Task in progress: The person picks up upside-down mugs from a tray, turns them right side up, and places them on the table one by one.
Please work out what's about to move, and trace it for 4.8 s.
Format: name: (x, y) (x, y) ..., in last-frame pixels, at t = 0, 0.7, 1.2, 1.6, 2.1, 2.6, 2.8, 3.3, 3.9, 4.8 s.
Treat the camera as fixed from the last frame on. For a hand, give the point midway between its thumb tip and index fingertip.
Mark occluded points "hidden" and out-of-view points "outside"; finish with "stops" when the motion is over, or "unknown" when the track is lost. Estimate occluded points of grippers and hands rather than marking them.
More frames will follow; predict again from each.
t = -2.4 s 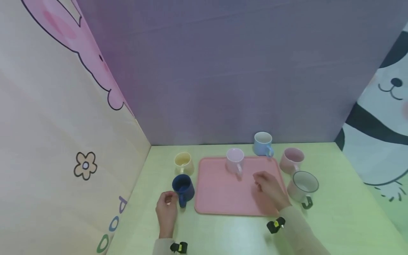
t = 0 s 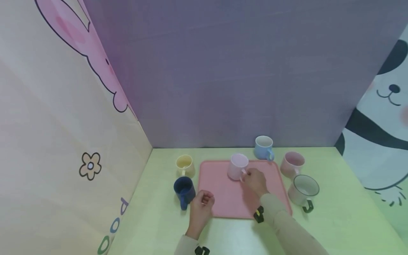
left hand: (214, 197) (216, 196) (220, 195) (222, 190) (232, 184) (235, 181) (235, 181) (236, 181) (240, 183) (232, 177)
right hand: (246, 177) (247, 172) (248, 173) (248, 175) (244, 179) (244, 179) (244, 179) (242, 181) (243, 185) (250, 190)

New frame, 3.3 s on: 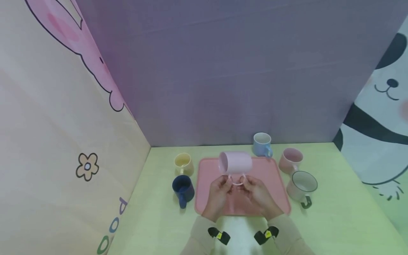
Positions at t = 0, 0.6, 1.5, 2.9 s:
pale pink mug: (235, 164) (239, 165) (234, 164) (200, 142)
left hand: (234, 179) (239, 181) (231, 175) (205, 148)
right hand: (241, 179) (241, 183) (249, 188) (269, 199)

